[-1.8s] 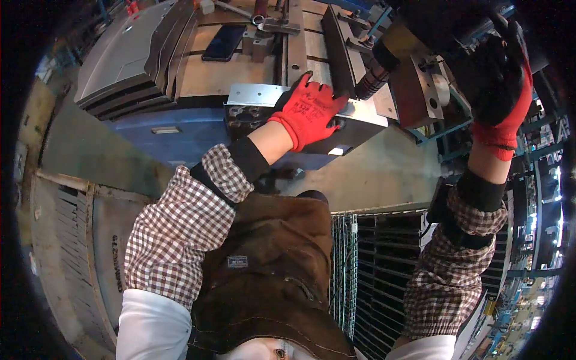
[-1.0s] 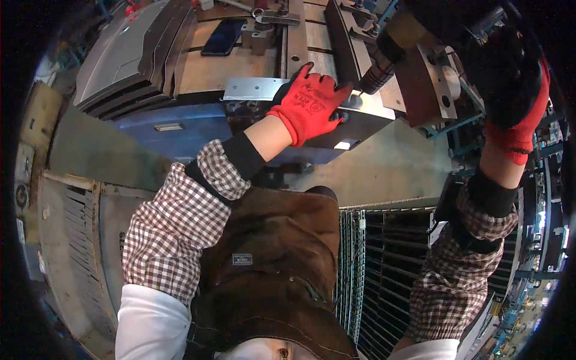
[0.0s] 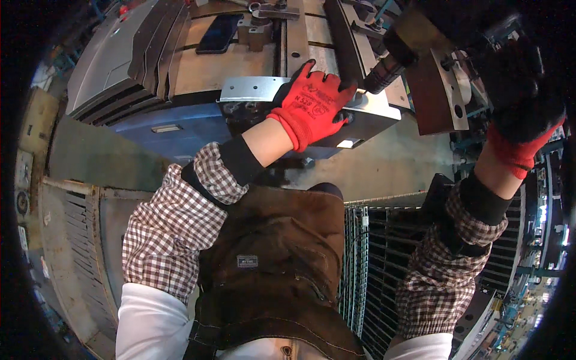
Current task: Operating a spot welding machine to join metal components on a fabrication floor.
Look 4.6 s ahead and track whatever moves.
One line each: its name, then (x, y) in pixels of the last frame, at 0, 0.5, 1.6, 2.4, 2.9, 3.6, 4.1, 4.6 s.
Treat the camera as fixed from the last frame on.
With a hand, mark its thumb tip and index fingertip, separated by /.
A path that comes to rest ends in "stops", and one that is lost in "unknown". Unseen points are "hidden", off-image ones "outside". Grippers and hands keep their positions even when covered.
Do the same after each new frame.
bent sheet metal panel with holes: (263, 102) (263, 102) (270, 102) (273, 102) (280, 106) stops

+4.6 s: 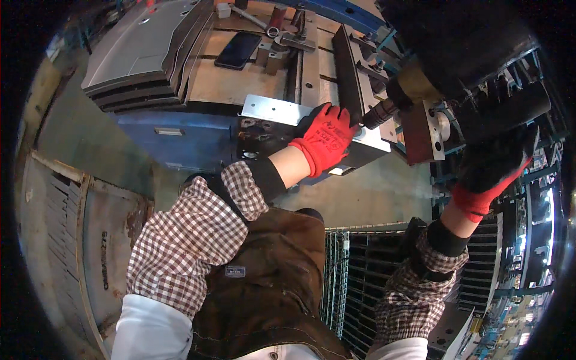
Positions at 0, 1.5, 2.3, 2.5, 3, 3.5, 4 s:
tapping machine head with black motor and chuck: (427, 74) (439, 56) outside outside (339, 6) (334, 22) (332, 25)
right hand: (515, 136)/(514, 105) (528, 96)/(528, 71) unknown

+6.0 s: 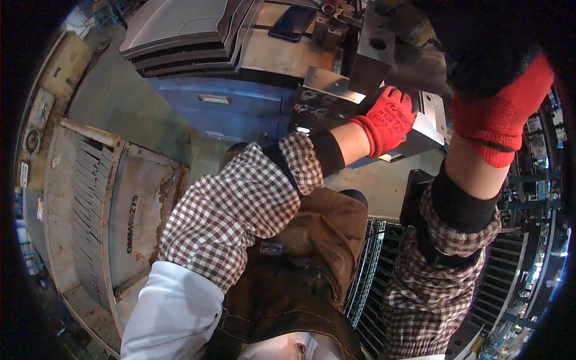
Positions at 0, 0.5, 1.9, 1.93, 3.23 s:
tapping machine head with black motor and chuck: (414, 27) (416, 25) outside stops
left hand: (400, 137)/(402, 116) (404, 135)/(413, 112) (398, 137)/(410, 108) (396, 138)/(409, 108) (399, 136)/(412, 104)

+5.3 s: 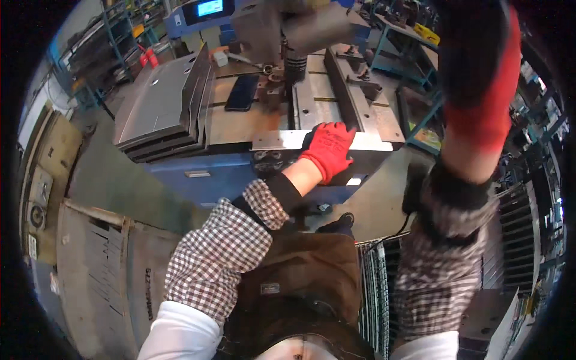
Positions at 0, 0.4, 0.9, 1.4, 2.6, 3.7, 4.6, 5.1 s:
bent sheet metal panel with holes: (295, 149) (314, 186) (319, 169) (320, 159) (290, 148) (298, 149) (296, 153) (295, 155)
left hand: (343, 159)/(344, 130) (350, 177)/(353, 147) (275, 189)/(274, 163) (305, 199)/(300, 180) (339, 155)/(338, 126) (347, 156)/(342, 128) stops
right hand: (500, 30)/outside (352, 219)/(361, 205) (358, 196)/(379, 154) (337, 164)/(328, 125) unknown

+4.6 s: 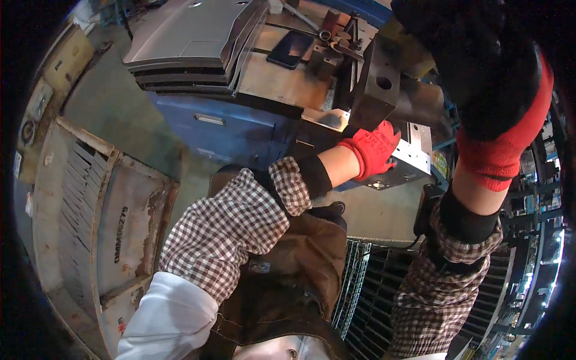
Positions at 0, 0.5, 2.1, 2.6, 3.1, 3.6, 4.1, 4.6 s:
left hand: (389, 165)/(392, 132) (389, 162)/(393, 134) (389, 164)/(395, 135) (387, 162)/(391, 136) (388, 164)/(382, 146) (384, 160)/(390, 138) (384, 160)/(386, 141) (389, 163)/(391, 135)

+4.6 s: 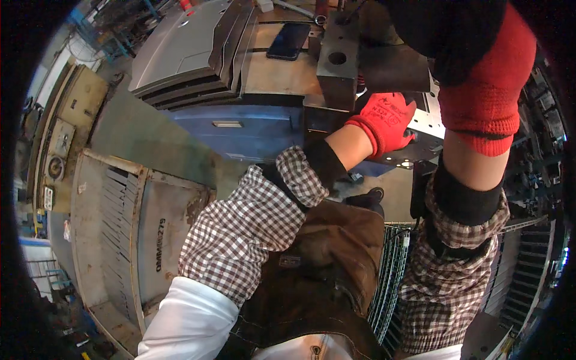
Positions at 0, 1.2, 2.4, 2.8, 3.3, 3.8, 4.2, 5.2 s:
bent sheet metal panel with holes: (340, 117) (337, 117) (337, 115) (348, 114) (339, 113) (340, 114) (342, 115) (392, 144)
tapping machine head with black motor and chuck: hidden (385, 29) (385, 29) (385, 29) (380, 28) (347, 25) (334, 5) hidden
left hand: (408, 137)/(406, 106) (408, 130)/(406, 101) (403, 133)/(402, 101) (417, 134)/(418, 104) (405, 134)/(401, 108) (405, 134)/(397, 106) (407, 134)/(399, 113) (402, 129)/(397, 107)

